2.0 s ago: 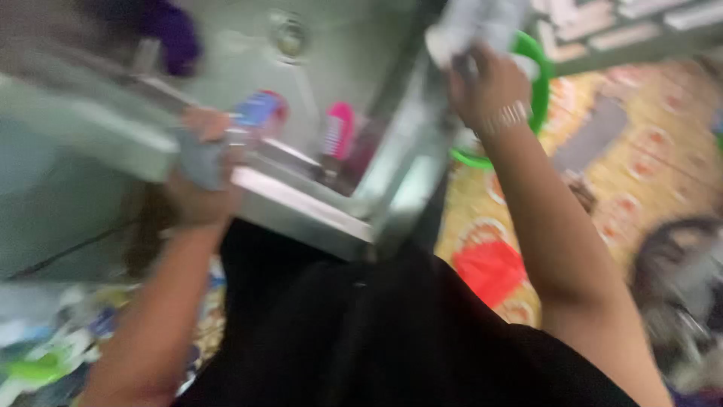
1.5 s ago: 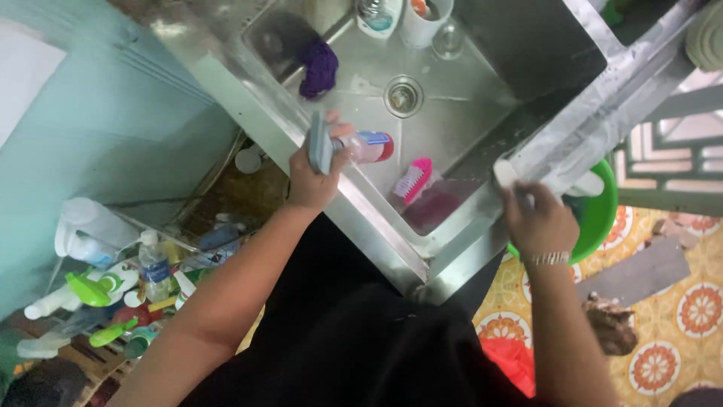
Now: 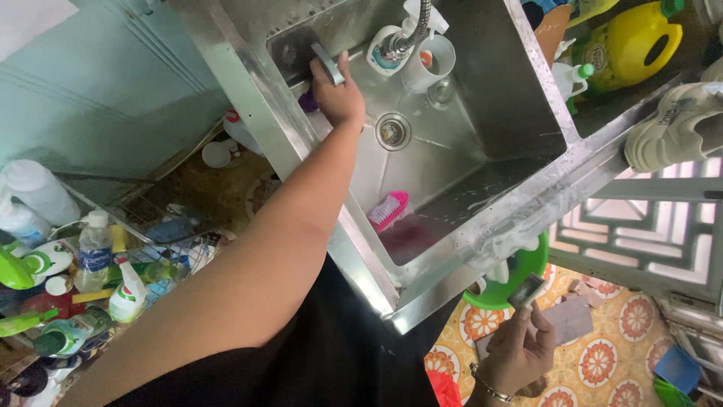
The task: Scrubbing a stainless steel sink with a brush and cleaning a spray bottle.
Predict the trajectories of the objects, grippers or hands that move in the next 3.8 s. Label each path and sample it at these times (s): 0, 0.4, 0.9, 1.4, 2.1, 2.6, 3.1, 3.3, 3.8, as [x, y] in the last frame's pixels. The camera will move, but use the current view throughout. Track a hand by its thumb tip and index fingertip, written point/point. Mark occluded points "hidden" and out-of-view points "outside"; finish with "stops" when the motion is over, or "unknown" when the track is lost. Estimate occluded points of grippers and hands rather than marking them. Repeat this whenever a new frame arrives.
white handled brush with dark bristles: [524, 295] [527, 296] [521, 294] [513, 289] stops
right hand: [525, 310]/[528, 304] [526, 311]/[527, 308] [521, 309]/[523, 304] [515, 303]/[514, 297] stops

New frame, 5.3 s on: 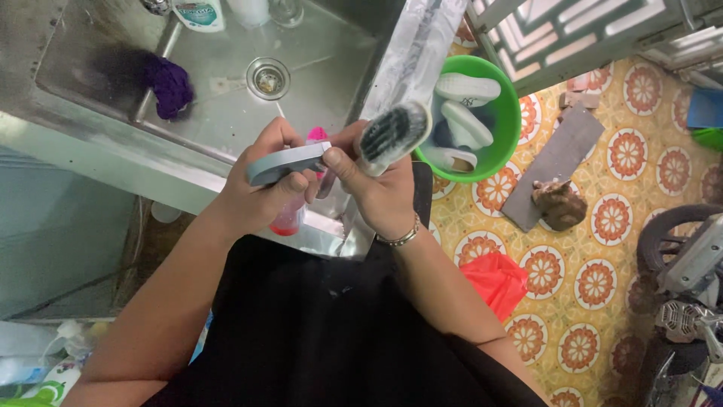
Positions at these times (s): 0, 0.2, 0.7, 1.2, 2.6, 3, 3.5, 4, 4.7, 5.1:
clear spray bottle with grey trigger and red liquid: [288, 187] [292, 179] [289, 193] [235, 154] [131, 89] [130, 87] [62, 75] [130, 95] stops
white handled brush with dark bristles: [384, 145] [397, 131] [380, 127] [347, 145] [479, 183] [478, 187] [489, 204] [490, 185] [496, 189] [489, 189]
left hand: [303, 182]/[297, 160] [316, 191]/[302, 160] [320, 204]/[297, 162] [296, 195]/[310, 170] [111, 57]/[122, 83] [111, 59]/[129, 85] [37, 36]/[25, 33] [93, 52]/[92, 65] [100, 60]/[115, 86] [109, 58]/[114, 88]
right hand: [327, 155]/[329, 150] [334, 158]/[365, 162] [327, 165]/[338, 173] [334, 190]/[334, 185] [459, 175]/[454, 179] [457, 181]/[456, 186] [471, 194]/[471, 201] [467, 178]/[467, 183] [476, 180]/[474, 190] [468, 179]/[462, 190]

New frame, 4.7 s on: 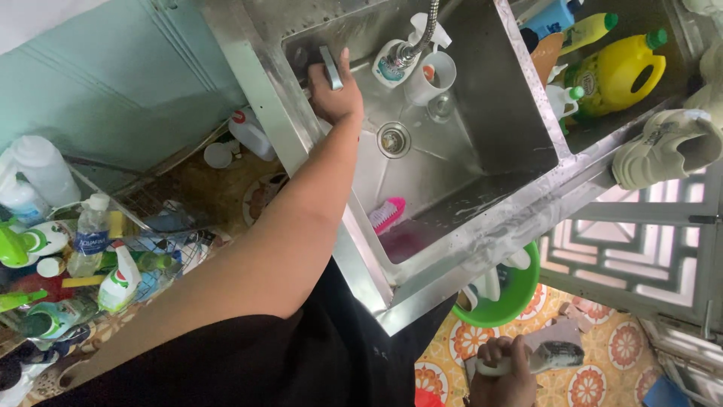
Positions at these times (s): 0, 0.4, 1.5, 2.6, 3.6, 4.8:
clear spray bottle with grey trigger and red liquid: [333, 78] [332, 81] [331, 79] [329, 81] [342, 82] [410, 193]
white handled brush with dark bristles: [535, 361] [533, 358] [529, 359] [528, 360] [511, 332] [458, 209]
left hand: [347, 52]/[333, 69] [352, 55]/[330, 70] [351, 56]/[327, 69] [349, 56]/[328, 66] [365, 56]/[349, 73] [410, 218]/[412, 193]
right hand: [523, 341]/[516, 347] [520, 336]/[510, 341] [517, 339]/[508, 343] [516, 340]/[508, 346] [496, 318]/[494, 326] [394, 222]/[432, 203]

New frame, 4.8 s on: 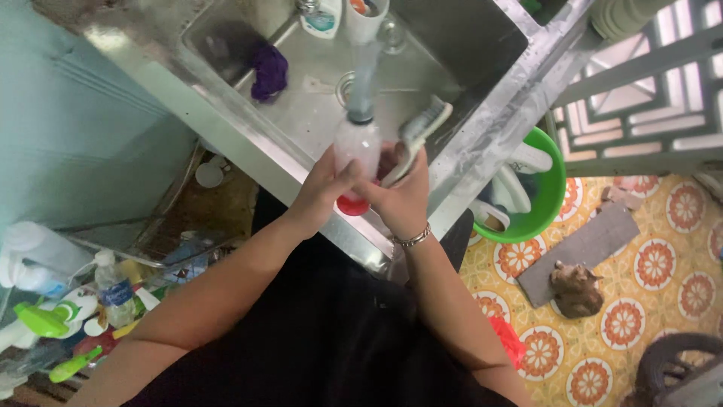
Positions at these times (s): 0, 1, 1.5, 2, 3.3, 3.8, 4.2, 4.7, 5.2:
clear spray bottle with grey trigger and red liquid: [358, 141] [283, 153] [276, 158] [270, 162] [296, 170] [290, 167] [289, 160] [285, 159] [275, 145]
white handled brush with dark bristles: [415, 138] [567, 125] [578, 119] [585, 122] hidden hidden [332, 49] [335, 53] [427, 91]
left hand: [361, 168]/[366, 141] [330, 163]/[299, 134] [312, 171]/[289, 136] [301, 175]/[281, 139] [339, 162]/[326, 149] [334, 162]/[313, 139] [333, 161]/[304, 136] [327, 160]/[297, 135] [321, 153]/[302, 136]
right hand: [354, 178]/[388, 143] [557, 131]/[568, 129] [563, 126]/[574, 121] [566, 127]/[582, 124] unknown

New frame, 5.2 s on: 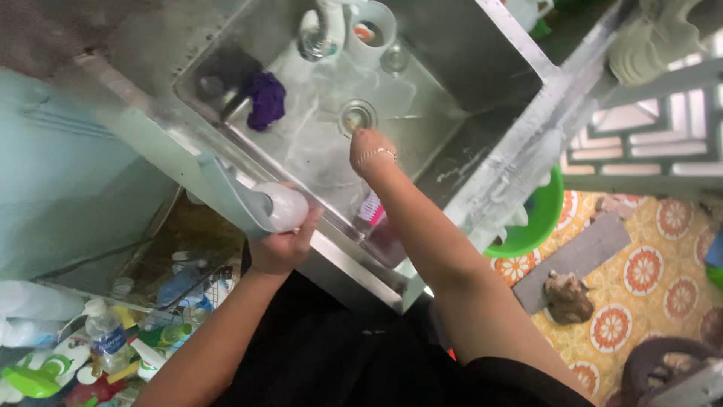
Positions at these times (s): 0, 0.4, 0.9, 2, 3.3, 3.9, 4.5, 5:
clear spray bottle with grey trigger and red liquid: [271, 207] [256, 202] [261, 218] [258, 218] [257, 217] [249, 220] [248, 226] [248, 228]
white handled brush with dark bristles: [437, 136] [628, 239] [660, 248] [706, 225] [706, 210] [715, 203] outside [714, 184]
left hand: [320, 212]/[300, 194] [317, 210]/[282, 188] [308, 219]/[279, 200] [290, 228]/[261, 207] [287, 227]/[264, 206] [278, 231]/[259, 207] stops
right hand: [352, 149]/[358, 136] [516, 189]/[526, 177] [551, 191]/[559, 187] [549, 196]/[560, 192] [558, 187]/[568, 190] [557, 194]/[570, 190] [536, 204]/[549, 198] [562, 184]/[578, 186]

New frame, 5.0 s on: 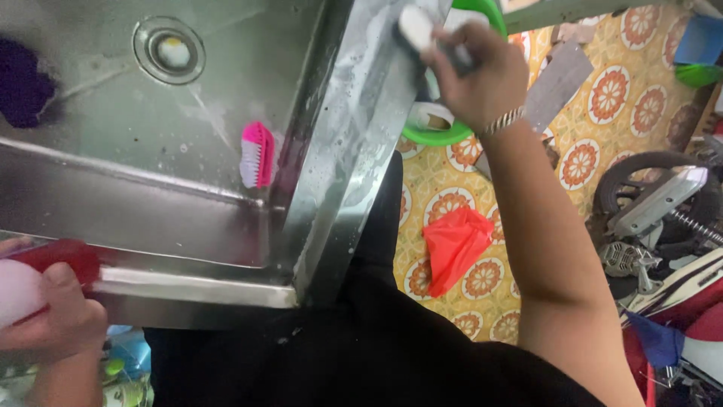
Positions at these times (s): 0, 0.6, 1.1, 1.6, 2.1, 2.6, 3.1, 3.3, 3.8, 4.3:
clear spray bottle with grey trigger and red liquid: [20, 289] [22, 299] [15, 283] outside [15, 290] [18, 300] [8, 295] [13, 294] outside outside
white handled brush with dark bristles: [435, 42] [416, 106] [421, 73] [375, 55] [167, 104] [128, 118] stops
purple cloth: [23, 85] [23, 85] [23, 85] [23, 85] [23, 85] [27, 77] [54, 8] outside [85, 39] outside
left hand: [76, 276]/[31, 259] [81, 287]/[22, 278] [83, 269]/[14, 260] [67, 265]/outside [87, 257]/[49, 242] [100, 250]/[29, 230] [86, 244]/[8, 225] [86, 248]/[36, 229] [69, 251]/[35, 238] [47, 249]/outside
right hand: [423, 63]/[446, 57] [413, 97]/[434, 89] [411, 84]/[431, 76] [364, 78]/[371, 70] [141, 118]/[152, 97] [39, 102]/outside [74, 14]/[61, 3] outside outside/[53, 17] outside

